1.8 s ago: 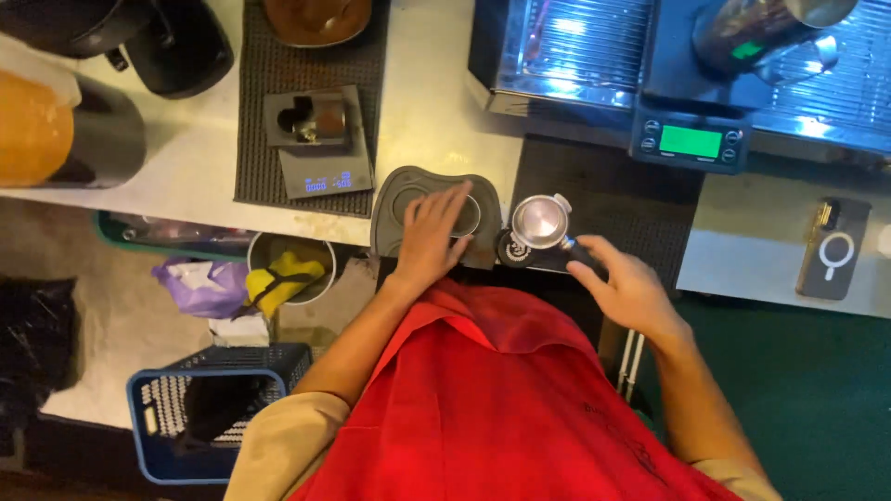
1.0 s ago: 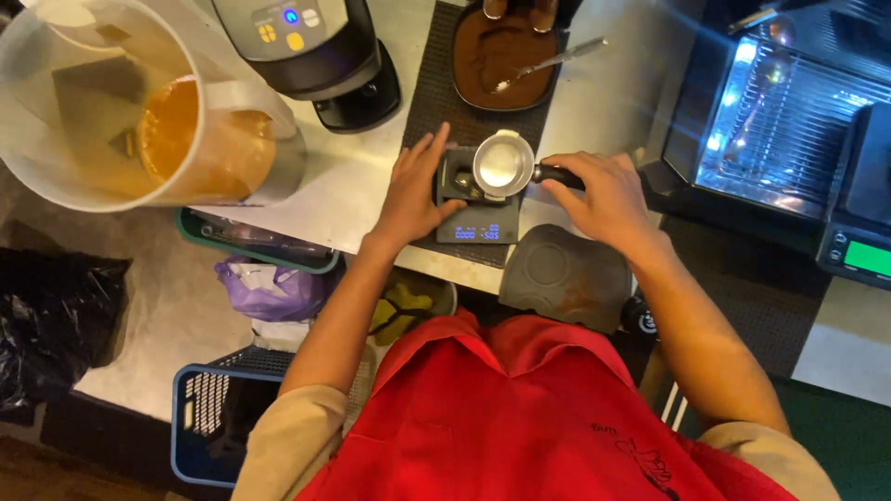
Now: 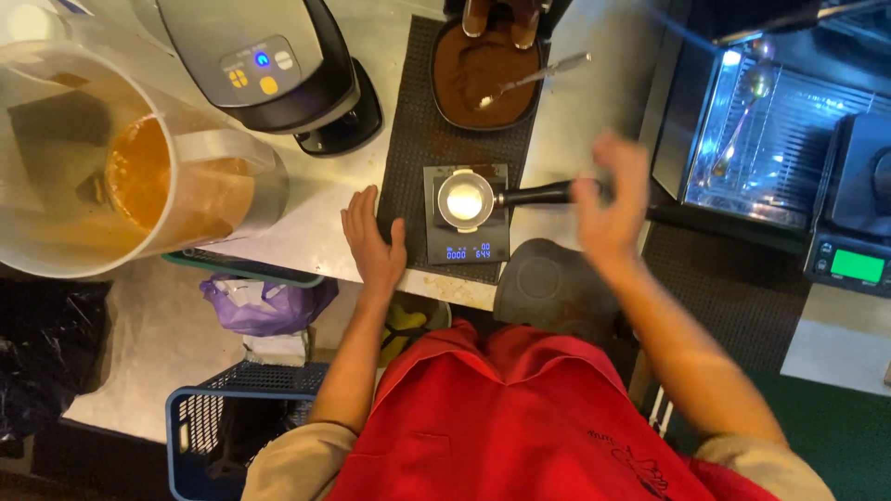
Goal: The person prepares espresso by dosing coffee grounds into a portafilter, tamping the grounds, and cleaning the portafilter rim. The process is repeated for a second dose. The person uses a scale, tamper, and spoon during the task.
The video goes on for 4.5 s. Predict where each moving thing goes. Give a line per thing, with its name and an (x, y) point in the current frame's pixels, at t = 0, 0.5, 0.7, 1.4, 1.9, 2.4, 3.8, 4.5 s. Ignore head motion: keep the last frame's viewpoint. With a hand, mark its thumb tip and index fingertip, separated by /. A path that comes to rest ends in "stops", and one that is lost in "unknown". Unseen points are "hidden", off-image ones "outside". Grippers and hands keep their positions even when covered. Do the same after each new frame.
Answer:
long metal spoon: (532, 81) (528, 97) (524, 93) (502, 111) (521, 85) (489, 90) (575, 85) hidden
black bowl of coffee grounds: (486, 75) (486, 75) (486, 80) (479, 105) (481, 103) (483, 98) (486, 82) (486, 82)
left hand: (398, 216)/(373, 188) (397, 163)/(399, 150) (438, 105)/(423, 61) (426, 138)/(421, 97) (427, 136)/(422, 94) (432, 126)/(427, 84) (396, 209)/(396, 201) (397, 208)/(400, 209)
right hand: (575, 175)/(589, 149) (538, 94)/(526, 82) (544, 113)/(532, 97) (517, 121)/(507, 106) (536, 108)/(525, 89) (505, 99)/(494, 90) (602, 75)/(580, 72) (545, 235)/(531, 227)

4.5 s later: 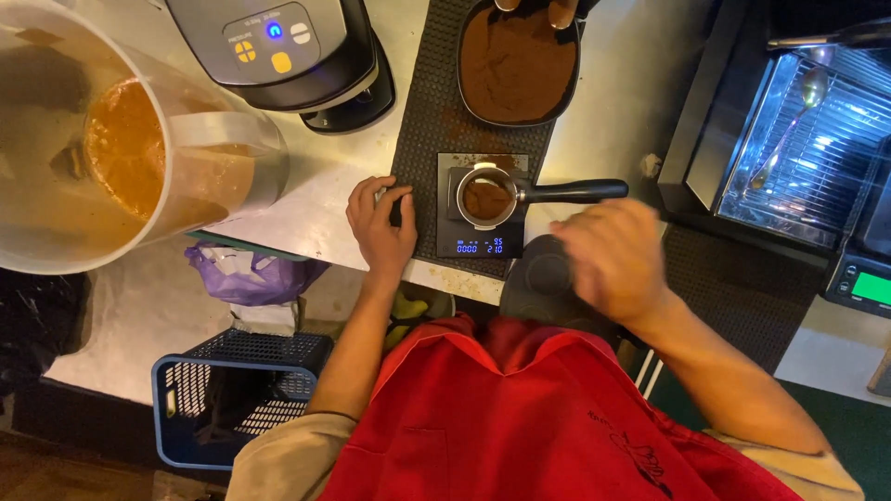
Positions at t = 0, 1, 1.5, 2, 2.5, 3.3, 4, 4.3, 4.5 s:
portafilter with black handle: (522, 193) (522, 193) (522, 193) (522, 193) (522, 193) (522, 193) (563, 225) (589, 370) (571, 364)
metal dosing ring: (487, 196) (487, 196) (487, 196) (487, 196) (487, 196) (487, 196) (536, 210) (604, 350) (586, 345)
long metal spoon: hidden (606, 115) (616, 166) (564, 89) (603, 117) (589, 86) (568, 82) stops
left hand: (407, 193)/(410, 195) (409, 195)/(411, 192) (411, 195)/(413, 192) (410, 196)/(412, 193) (413, 192)/(413, 195) (414, 191)/(413, 195) (407, 194)/(409, 195) (500, 291)/(503, 276) (576, 376)/(594, 343)
right hand: (575, 244)/(558, 232) (649, 104)/(628, 104) (669, 201)/(652, 200) (602, 82)/(589, 79) (654, 104)/(636, 105) (636, 77)/(630, 71) (573, 218)/(579, 260) (575, 384)/(557, 403) (561, 378)/(542, 391)

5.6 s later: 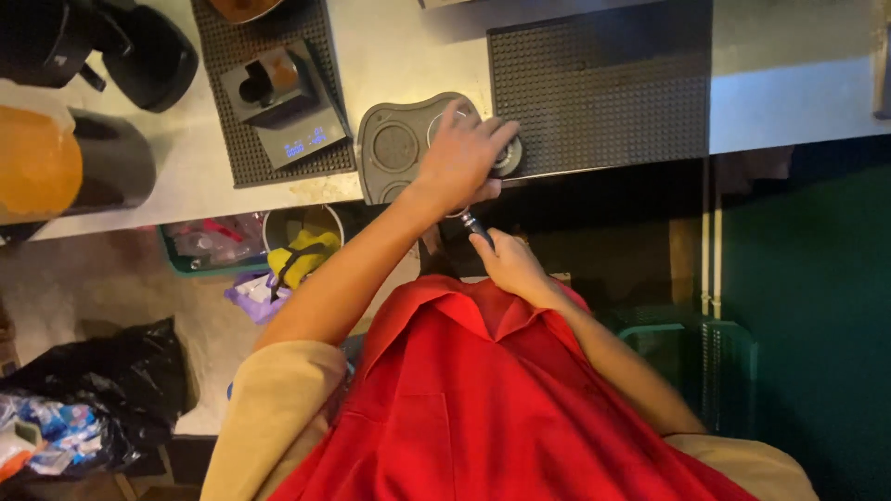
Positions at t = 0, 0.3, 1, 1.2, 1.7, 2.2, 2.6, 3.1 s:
portafilter with black handle: (469, 221) (469, 214) (468, 215) (467, 216) (469, 220) (314, 170) (115, 87) (106, 78)
round black coffee distributor: (503, 152) (436, 191) (449, 191) (448, 195) (520, 145) (514, 149) stops
left hand: (491, 190)/(511, 128) (437, 223)/(443, 164) (462, 217)/(459, 183) (450, 230)/(452, 231) (523, 181)/(534, 129) (300, 174)/(264, 145) (247, 160)/(225, 145) (243, 149)/(228, 139)
right hand: (476, 232)/(486, 255) (478, 233)/(484, 255) (476, 234)/(483, 255) (477, 235)/(483, 255) (475, 234)/(483, 256) (337, 189)/(357, 221) (132, 108)/(154, 135) (112, 90)/(136, 122)

